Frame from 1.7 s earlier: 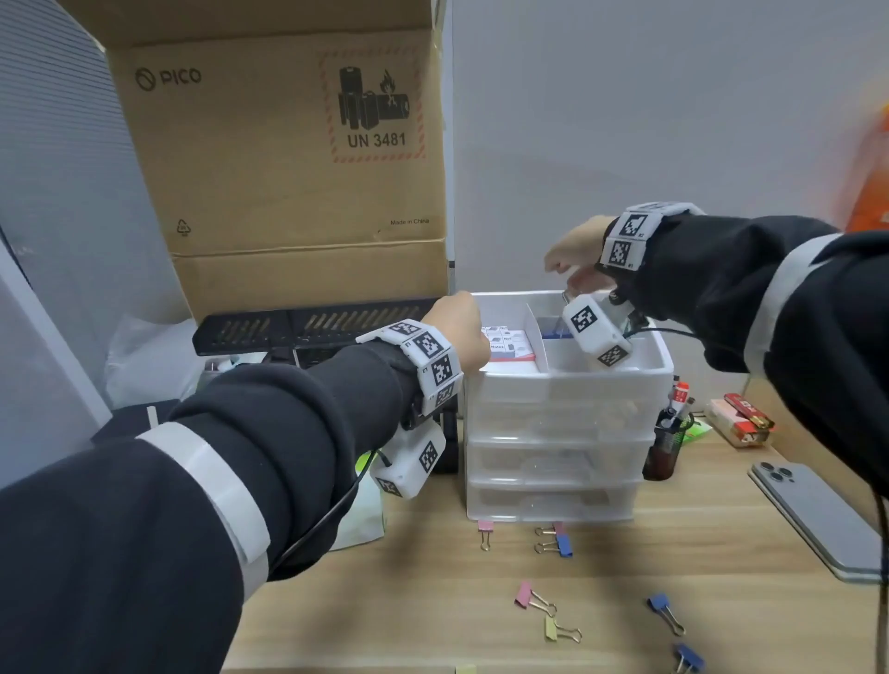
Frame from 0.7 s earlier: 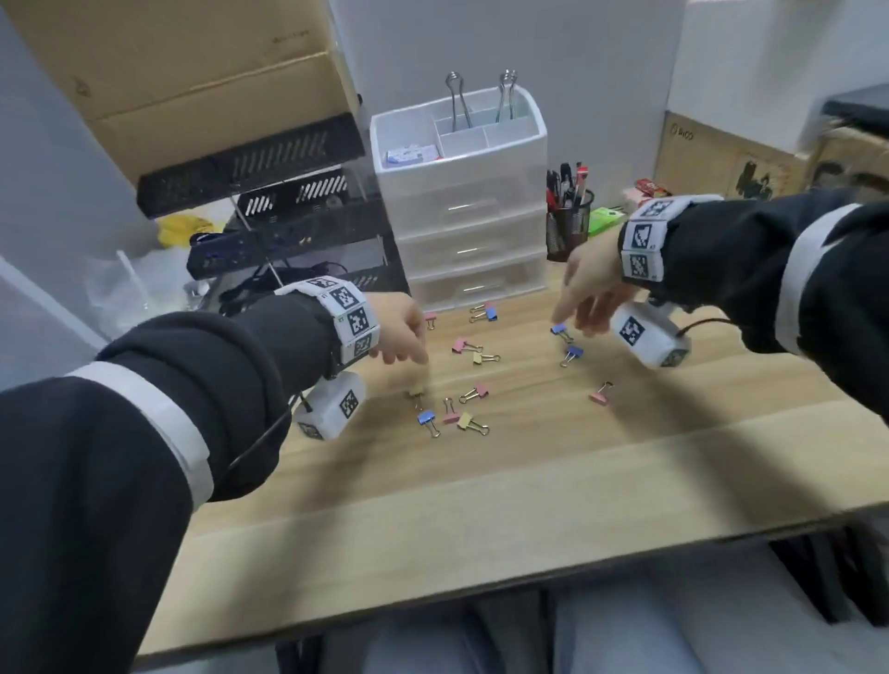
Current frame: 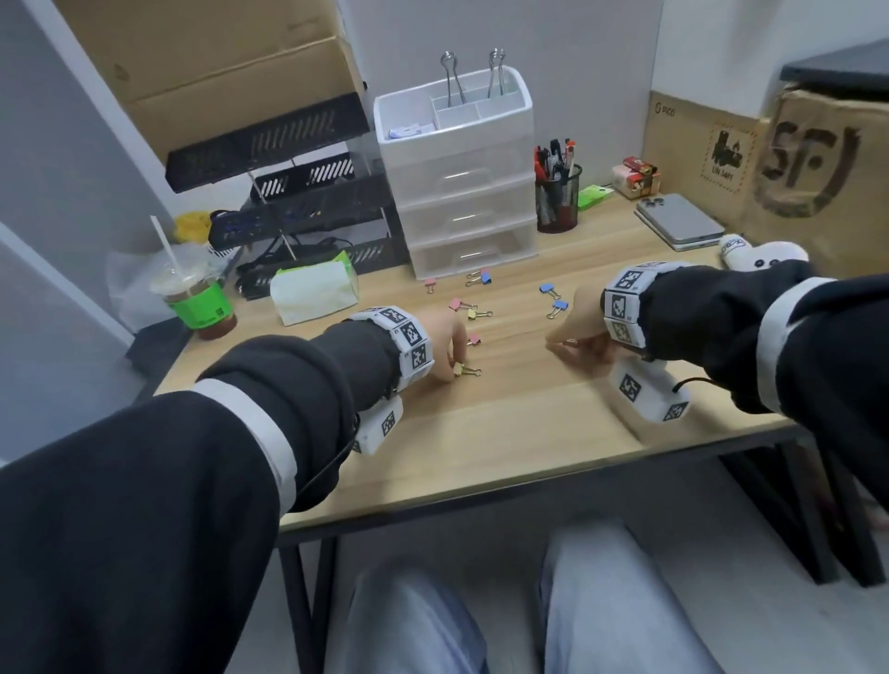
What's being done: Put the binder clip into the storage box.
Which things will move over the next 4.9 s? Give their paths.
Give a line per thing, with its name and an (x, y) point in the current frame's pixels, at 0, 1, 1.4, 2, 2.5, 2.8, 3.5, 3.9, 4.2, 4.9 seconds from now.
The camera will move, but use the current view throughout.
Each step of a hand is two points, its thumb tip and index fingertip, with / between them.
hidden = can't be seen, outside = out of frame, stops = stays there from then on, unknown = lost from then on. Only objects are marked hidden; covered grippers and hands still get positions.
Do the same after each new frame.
pink binder clip: (475, 275) (475, 275) (475, 275) (475, 275) (475, 275) (475, 275) (478, 280) (475, 263) (478, 263) (486, 252)
left hand: (452, 373)/(461, 363) (413, 318)/(417, 325) (432, 293)/(432, 293) (455, 304)/(442, 308) (410, 275)/(412, 282) (427, 272)/(416, 279) (425, 276)/(423, 275) (424, 256)/(425, 272) (444, 234)/(449, 245) (467, 197)/(473, 200)
right hand: (561, 352)/(580, 351) (494, 320)/(483, 334) (475, 347)/(484, 348) (509, 311)/(509, 322) (483, 256)/(482, 263) (481, 276)/(487, 280) (483, 277)/(487, 282) (475, 261)/(479, 262) (474, 254)/(468, 259) (468, 226)/(467, 237)

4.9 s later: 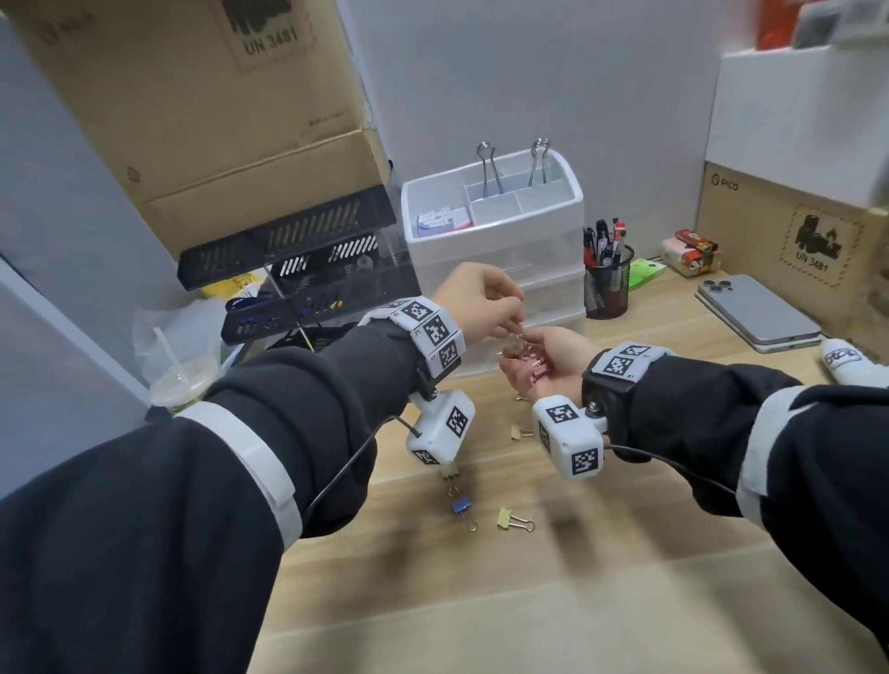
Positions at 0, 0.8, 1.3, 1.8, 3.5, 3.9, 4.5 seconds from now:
left hand: (511, 304)/(518, 306) (419, 197)/(413, 188) (413, 214)/(411, 212) (417, 210)/(414, 207) unknown
right hand: (510, 331)/(511, 348) (571, 100)/(567, 107) (517, 166)/(523, 166) (519, 156)/(520, 156) unknown

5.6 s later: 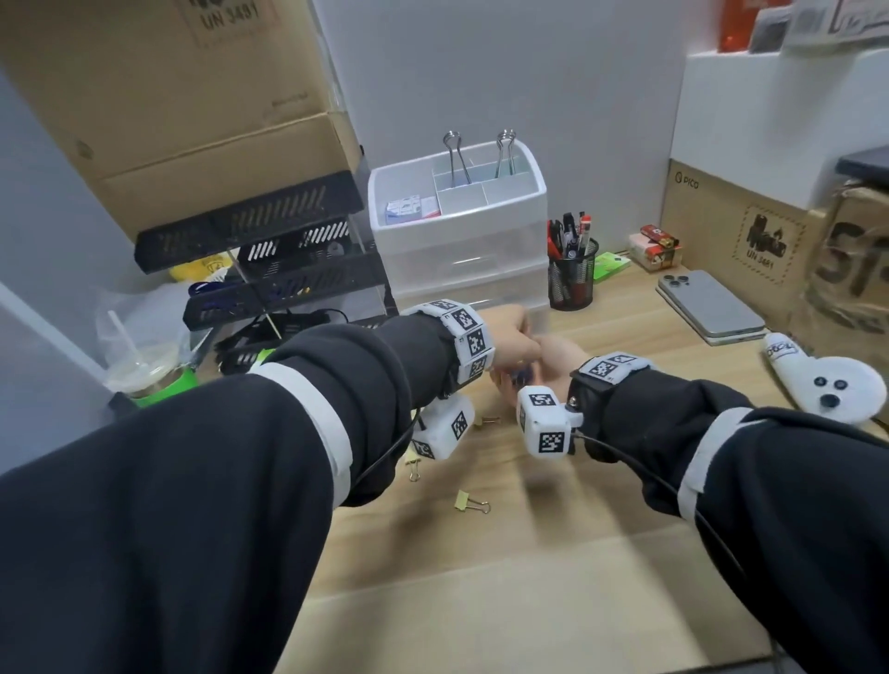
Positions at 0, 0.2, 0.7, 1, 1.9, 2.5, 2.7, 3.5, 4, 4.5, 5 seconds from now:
yellow binder clip: (413, 463) (413, 463) (413, 463) (413, 463) (413, 463) (413, 463) (413, 463) (410, 489) (422, 489) (393, 487) (392, 479)
left hand: (528, 349)/(523, 350) (515, 316)/(517, 312) (392, 214)/(364, 186) (401, 236)/(389, 222) (398, 253)/(389, 239) (389, 310)/(382, 292) (404, 411)/(413, 395) (402, 477)/(409, 462) (402, 499)/(411, 473) (374, 496)/(374, 484) (376, 486)/(379, 481)
right hand: (517, 354)/(500, 360) (511, 348)/(498, 357) (493, 185)/(491, 193) (452, 178)/(457, 181) (449, 202)/(447, 193) (456, 187)/(438, 184) (456, 283)/(450, 278) (447, 494)/(445, 473) (447, 529)/(438, 495) (415, 517)/(397, 500) (402, 490)/(397, 475)

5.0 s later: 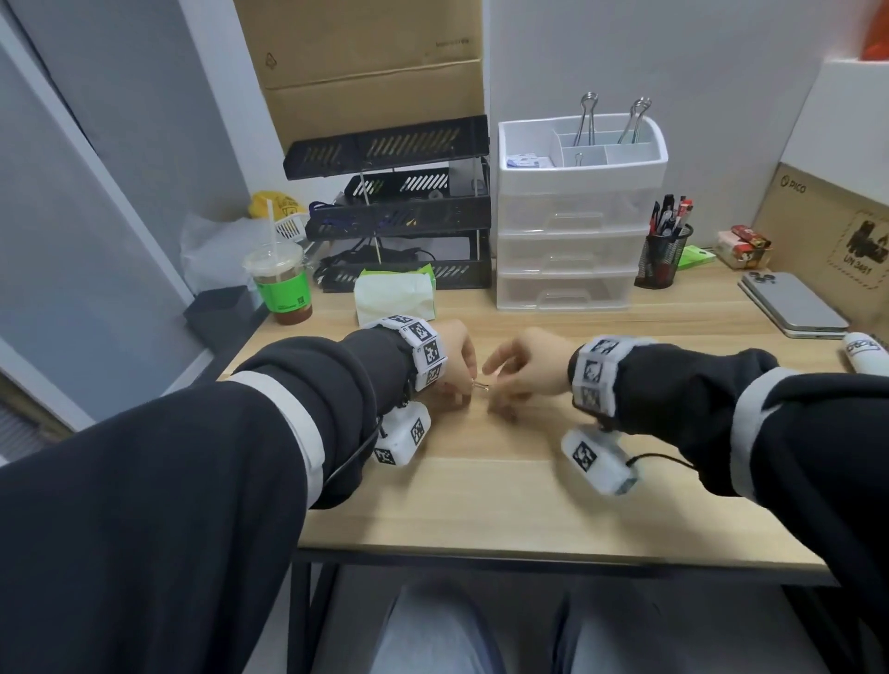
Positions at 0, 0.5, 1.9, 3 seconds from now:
yellow binder clip: (479, 385) (571, 330) hidden hidden
left hand: (466, 387)/(468, 384) (567, 336)/(577, 297) (542, 173)/(511, 186) (543, 177)/(514, 173)
right hand: (492, 390)/(488, 379) (551, 318)/(543, 339) (617, 144)/(622, 133) (623, 149)/(608, 136)

